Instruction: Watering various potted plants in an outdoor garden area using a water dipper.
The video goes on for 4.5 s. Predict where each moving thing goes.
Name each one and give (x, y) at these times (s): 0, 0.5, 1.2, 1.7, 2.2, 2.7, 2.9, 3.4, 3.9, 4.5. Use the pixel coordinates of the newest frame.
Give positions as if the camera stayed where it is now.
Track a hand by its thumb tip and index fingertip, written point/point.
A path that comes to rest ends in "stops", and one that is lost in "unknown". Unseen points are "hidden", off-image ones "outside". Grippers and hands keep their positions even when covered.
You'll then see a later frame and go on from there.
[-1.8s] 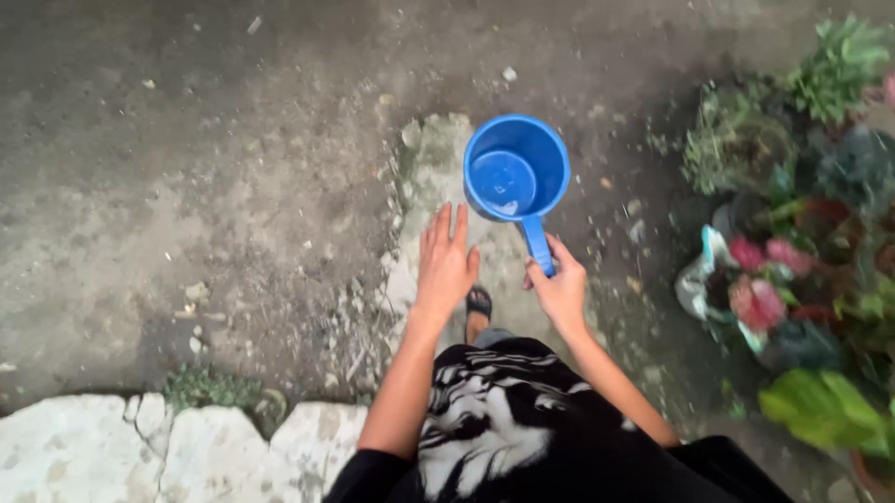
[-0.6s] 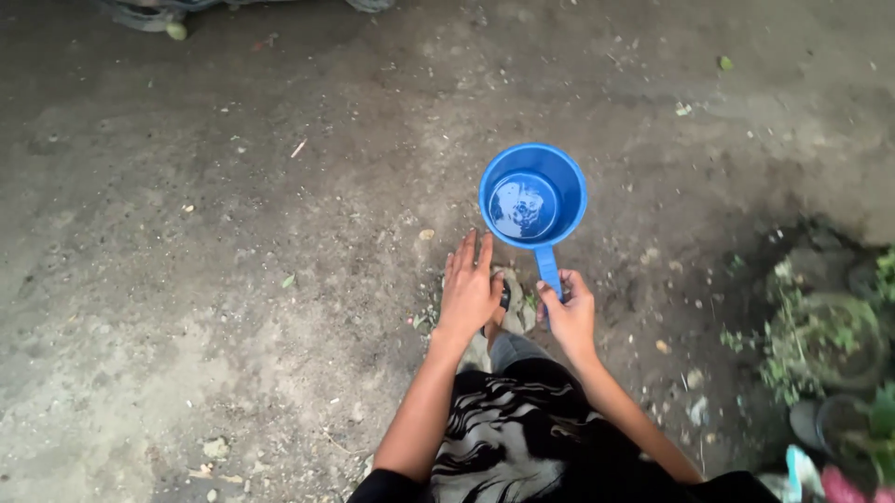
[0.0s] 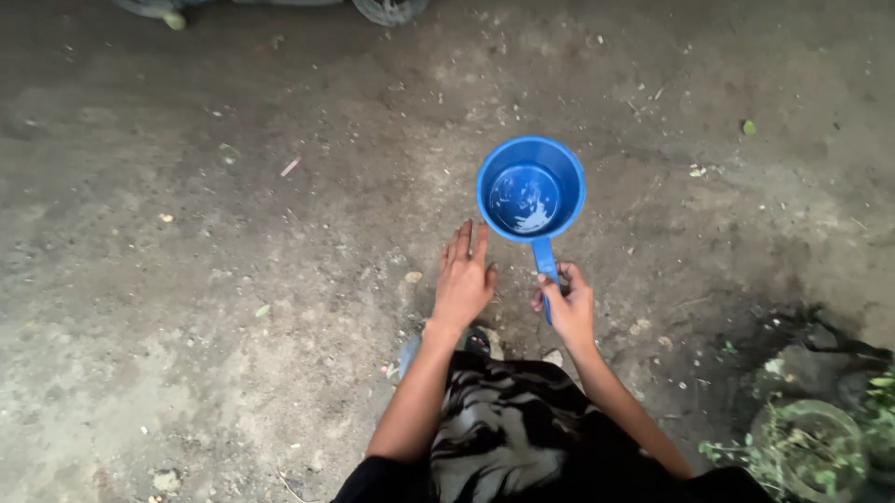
blue plastic water dipper: (531, 193) (535, 83) outside outside outside outside outside outside outside outside
left hand: (493, 270)/(480, 223) (491, 136)/(483, 98) outside outside outside outside outside outside outside outside
right hand: (542, 275)/(545, 272) (538, 153)/(544, 148) outside outside outside outside outside outside outside outside

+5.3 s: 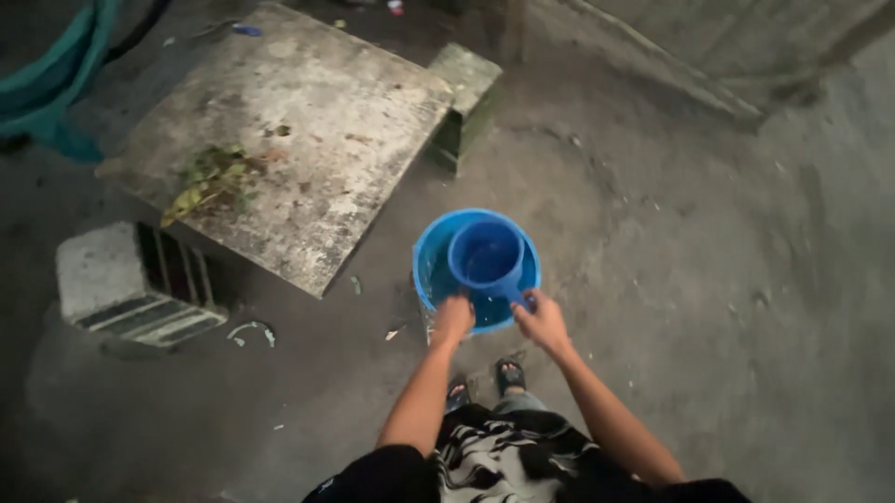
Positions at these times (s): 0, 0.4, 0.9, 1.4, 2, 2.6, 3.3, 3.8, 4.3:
blue plastic water dipper: (487, 257) (499, 278) (490, 280) (490, 280) (483, 293) (471, 247) (468, 282) (401, 484) outside
light blue plastic bucket: (474, 274) (479, 281) (478, 295) (482, 301) (486, 294) (474, 276) (485, 272) stops
left hand: (473, 304)/(468, 300) (481, 327)/(469, 322) (502, 356)/(474, 335) (509, 362)/(484, 345) (510, 356)/(487, 343) (506, 333)/(480, 307) (500, 345)/(470, 330) outside outside
right hand: (515, 304)/(521, 298) (505, 313)/(515, 303) (504, 315)/(502, 304) (499, 319)/(499, 303) (477, 321)/(482, 322) (505, 285)/(496, 275) (533, 323)/(518, 313) (485, 484)/(475, 471) outside

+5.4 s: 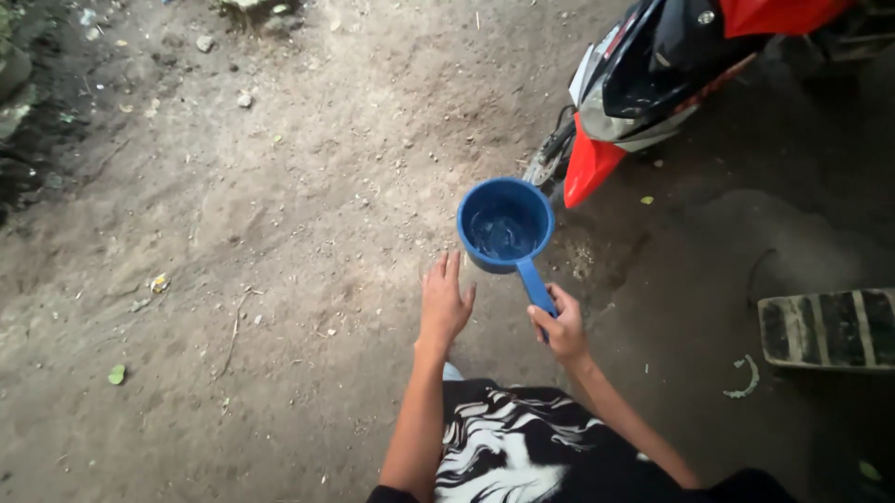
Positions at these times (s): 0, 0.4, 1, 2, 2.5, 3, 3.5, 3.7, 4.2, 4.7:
blue plastic water dipper: (505, 228) (466, 115) outside outside outside outside outside outside outside outside
left hand: (473, 286)/(454, 251) (427, 171)/(410, 137) (405, 30)/outside outside outside outside outside outside outside outside
right hand: (529, 307)/(532, 299) (485, 176)/(484, 176) (451, 24)/(451, 28) outside outside outside outside outside outside outside

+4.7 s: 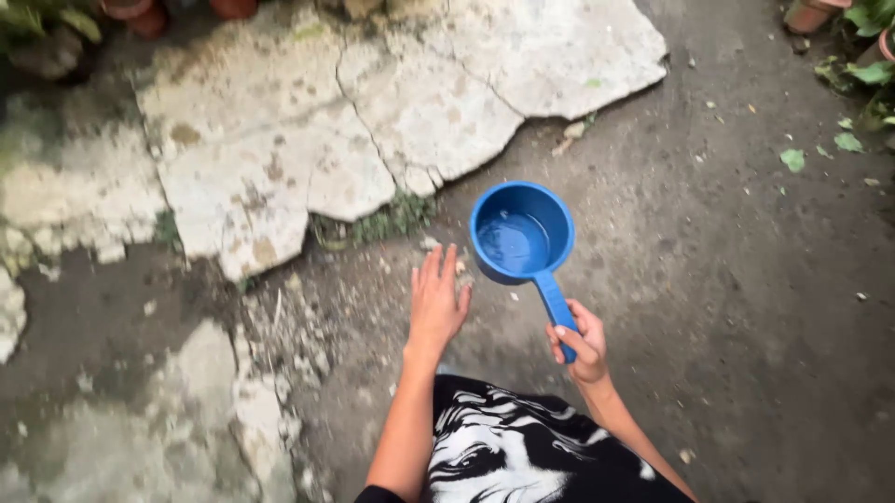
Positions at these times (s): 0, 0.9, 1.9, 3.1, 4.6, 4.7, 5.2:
blue plastic water dipper: (522, 235) outside outside outside outside outside outside
left hand: (467, 285)/(450, 246) outside outside outside outside outside outside
right hand: (559, 327)/(552, 307) (597, 6)/(598, 1) outside outside outside outside outside

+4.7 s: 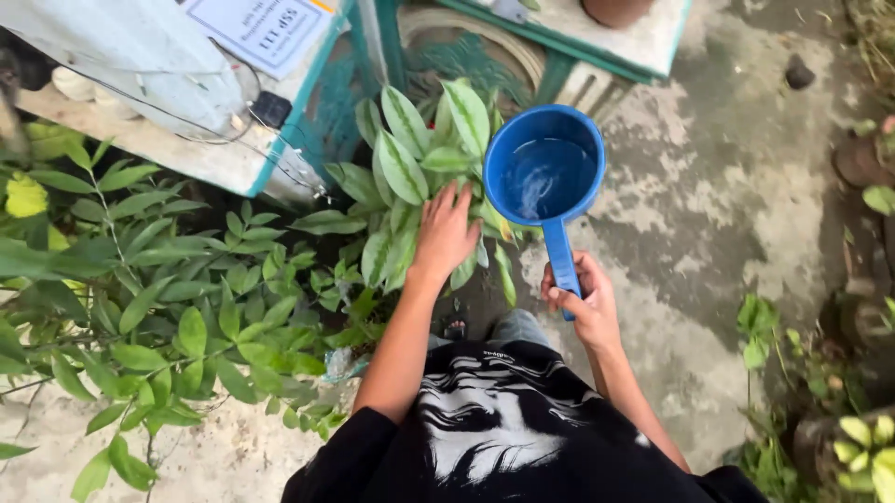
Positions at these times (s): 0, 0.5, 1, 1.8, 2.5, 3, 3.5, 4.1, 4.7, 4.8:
blue plastic water dipper: (544, 170) (518, 80) (498, 51) (477, 44) (477, 48) (479, 54) (480, 49) stops
left hand: (479, 223)/(466, 182) (482, 148)/(462, 119) (468, 125)/(458, 102) (453, 118)/(441, 87) (450, 120)/(439, 93) (453, 127)/(441, 100) (453, 126)/(442, 102) (452, 118)/(442, 91) (444, 116)/(440, 84) (444, 114)/(437, 82)
right hand: (551, 292)/(556, 266) (554, 189)/(550, 166) (532, 156)/(530, 134) (508, 149)/(503, 125) (510, 154)/(505, 127) (513, 155)/(511, 129) (514, 150)/(511, 127) (511, 147)/(511, 126) (504, 149)/(503, 127) (503, 149)/(501, 125)

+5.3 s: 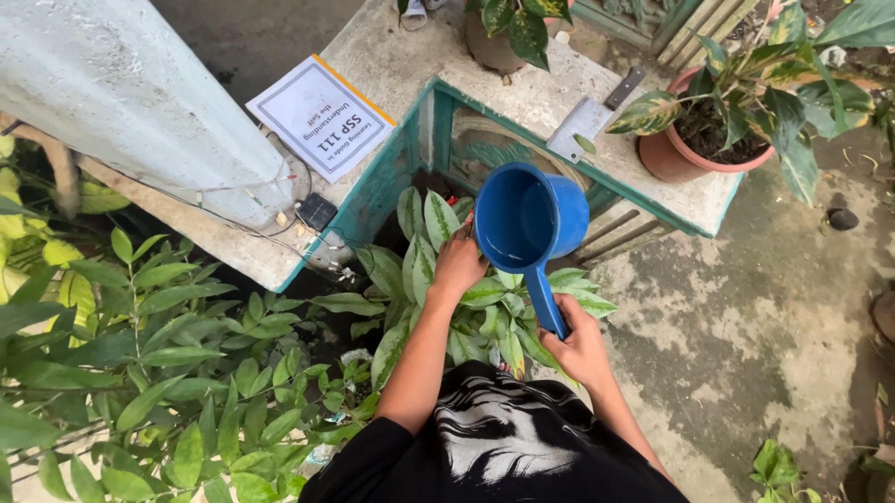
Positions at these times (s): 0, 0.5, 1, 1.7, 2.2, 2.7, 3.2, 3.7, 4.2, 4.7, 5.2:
blue plastic water dipper: (530, 219) (530, 218) (531, 220) (527, 219) (533, 214) (532, 211) (530, 209) (533, 206) (514, 223) (447, 283) (344, 420)
left hand: (488, 255)/(475, 220) (486, 256)/(476, 224) (488, 257)/(483, 219) (487, 256)/(484, 226) (490, 254)/(482, 230) (492, 249)/(486, 222) (490, 248)/(482, 226) (487, 248)/(480, 214) (469, 287)/(446, 256) (435, 376)/(396, 356) (363, 502)/(315, 499)
right hand: (542, 333)/(543, 303) (541, 333)/(543, 302) (542, 334)/(543, 304) (539, 334)/(541, 304) (541, 329)/(544, 300) (535, 329)/(539, 298) (526, 328)/(532, 298) (524, 316)/(531, 294) (538, 300)/(534, 293) (488, 355)/(483, 345) (410, 478)/(403, 464)

